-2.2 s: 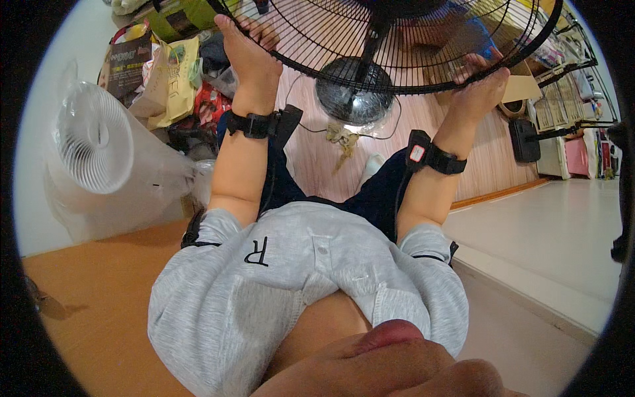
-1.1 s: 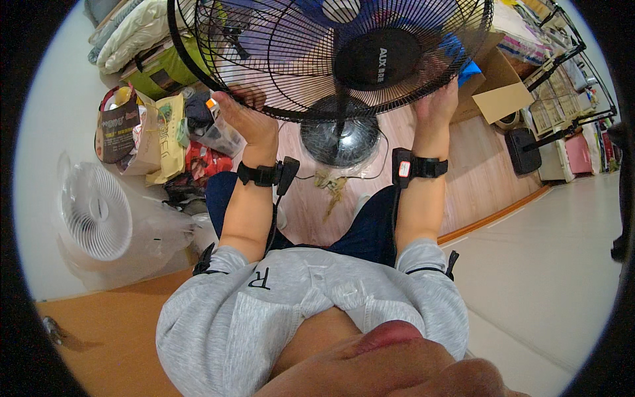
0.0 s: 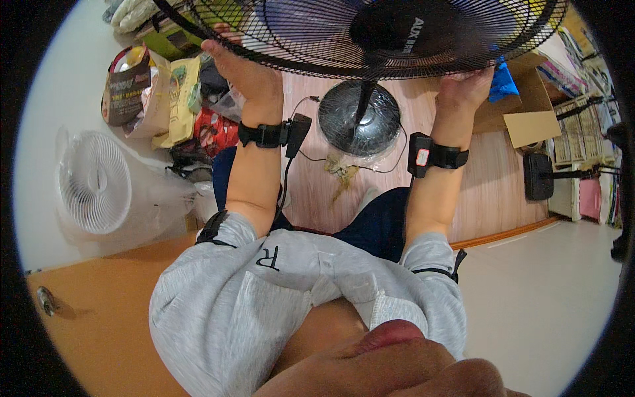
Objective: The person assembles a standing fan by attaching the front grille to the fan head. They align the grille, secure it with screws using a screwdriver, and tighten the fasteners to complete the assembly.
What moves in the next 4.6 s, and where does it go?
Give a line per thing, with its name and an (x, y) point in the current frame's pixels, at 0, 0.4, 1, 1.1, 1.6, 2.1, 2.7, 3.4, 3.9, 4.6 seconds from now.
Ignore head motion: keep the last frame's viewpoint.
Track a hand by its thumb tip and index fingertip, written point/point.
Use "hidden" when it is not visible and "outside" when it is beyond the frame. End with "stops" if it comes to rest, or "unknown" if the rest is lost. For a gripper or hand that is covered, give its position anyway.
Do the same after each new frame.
black wire front fan grille: (405, 30) (401, 15) (407, 19) (406, 17) (408, 18) (404, 26) (417, 31) (423, 29) (413, 21) (402, 14)
black plastic grille retaining ring: (362, 76) (388, 74) (392, 72) (396, 71) (396, 74) (389, 77) (401, 77) (417, 76) (388, 72) (371, 70)
left hand: (198, 46)/(224, 22) (204, 39)/(221, 12) (211, 27)/(235, 6) (211, 27)/(240, 5) (218, 18)/outside (213, 22)/(236, 4) (215, 19)/outside (228, 21)/outside (232, 24)/outside (228, 18)/outside
right hand: (489, 53)/(478, 33) (488, 48)/(471, 33) (489, 47)/(472, 33) (490, 49)/(473, 35) (491, 54)/(474, 37) (487, 54)/(475, 39) (509, 80)/(486, 49) (512, 69)/(492, 43) (528, 61)/(508, 30) unknown

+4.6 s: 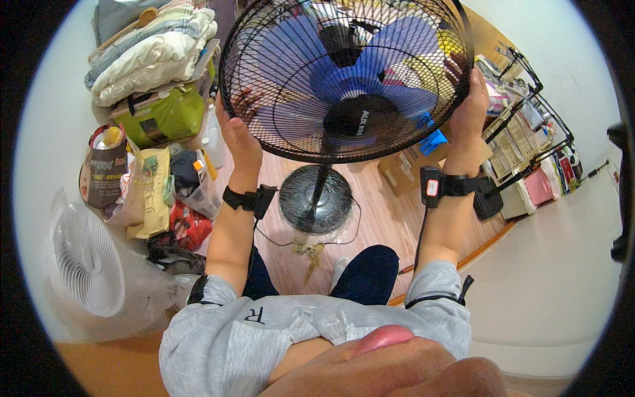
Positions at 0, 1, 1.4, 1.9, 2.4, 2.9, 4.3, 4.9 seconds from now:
black wire front fan grille: (359, 116) (354, 129) (343, 144) (318, 179) (307, 237) (297, 236) (298, 243) (298, 243)
black plastic grille retaining ring: (342, 161) (355, 173) (351, 178) (318, 195) (310, 246) (302, 248) (321, 223) (314, 159)
left hand: (234, 121)/(223, 88) (231, 114)/(222, 87) (232, 120)/(232, 105) (209, 162)/(222, 157) (209, 197)/(229, 209) (228, 209)/(246, 220) (199, 158)/(213, 156) (150, 116)/(174, 105)
right hand: (474, 71)/(460, 57) (480, 78)/(470, 64) (473, 108)/(464, 97) (456, 168)/(444, 158) (408, 201)/(399, 206) (383, 220)/(365, 228) (438, 184)/(434, 182) (469, 120)/(468, 112)

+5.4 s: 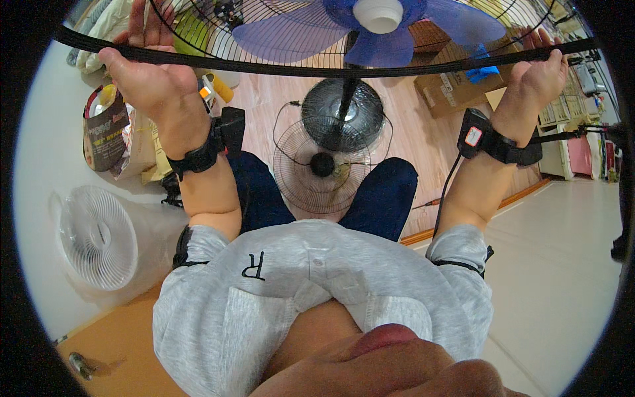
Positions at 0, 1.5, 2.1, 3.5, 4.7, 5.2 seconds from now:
black plastic grille retaining ring: (337, 72) (356, 81) (361, 80) (358, 79) (357, 80) (370, 84)
left hand: (101, 57)/(140, 14) (137, 45)/(158, 27) (146, 41)/(174, 25) (151, 32)/(175, 10) (185, 15)/outside (185, 15)/outside
right hand: (554, 49)/(554, 36) (534, 43)/(533, 36) (531, 38)/(532, 32) (531, 34)/(529, 26) (520, 24)/(517, 11) (539, 11)/outside

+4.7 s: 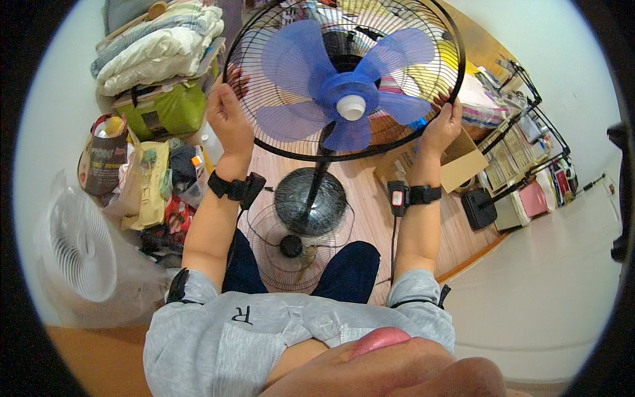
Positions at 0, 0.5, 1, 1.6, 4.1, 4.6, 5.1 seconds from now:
black plastic grille retaining ring: (332, 159) (342, 160) (344, 161) (339, 160) hidden hidden (330, 146)
left hand: (228, 85)/(236, 73) (228, 84)/(235, 67) (233, 58)/(241, 43) (233, 41)/(253, 28) unknown
right hand: (450, 103)/(449, 93) (460, 88)/(459, 78) (462, 69)/(463, 61) (462, 60)/(461, 51) unknown

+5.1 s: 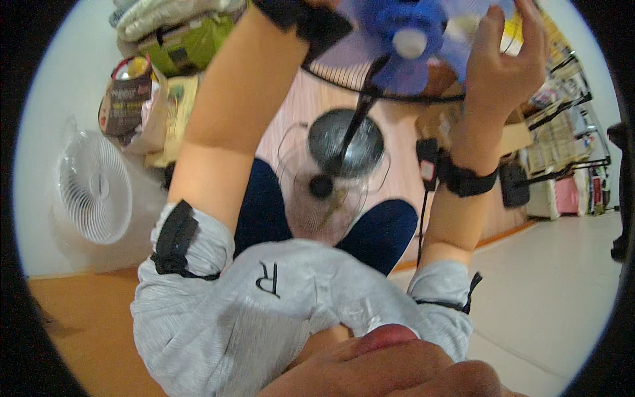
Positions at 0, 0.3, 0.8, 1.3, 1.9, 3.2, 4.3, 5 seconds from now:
black plastic grille retaining ring: (392, 96) (389, 101) (391, 109) (375, 224) (346, 210) (412, 181) (399, 187) (418, 197)
red-handled screwdriver: (426, 231) (426, 231) (426, 231) (426, 231) (426, 231) (426, 231) (451, 197) (546, 205)

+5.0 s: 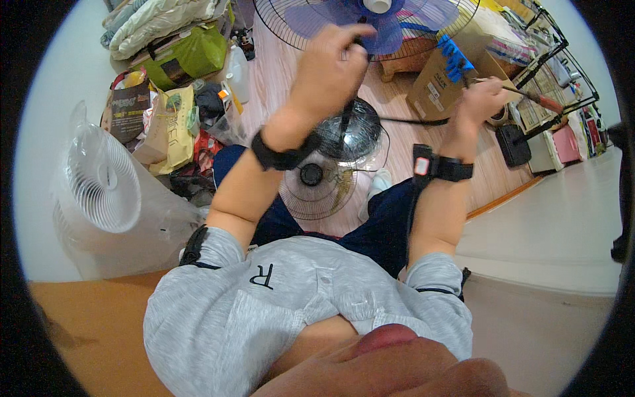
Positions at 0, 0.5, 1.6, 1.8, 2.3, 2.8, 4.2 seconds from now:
black plastic grille retaining ring: (407, 121) (357, 54) (378, 98) (367, 113) (378, 98) (371, 97) (362, 110)
red-handled screwdriver: (531, 96) (536, 33) outside outside outside (390, 17) (362, 28)
small silver screw: hidden hidden hidden hidden (418, 62) (390, 54) (357, 64)
left hand: (367, 45)/(372, 34) outside (370, 13)/(362, 4) (374, 23)/(368, 15) (359, 36)/(360, 24) (376, 63)/(373, 48) (350, 74)/(346, 63)
right hand: (497, 79)/(482, 81) (506, 24)/(502, 21) (412, 17)/(408, 20) (387, 23)/(389, 27) (415, 43)/(408, 32) (397, 39)/(390, 22) (360, 55)/(361, 65)

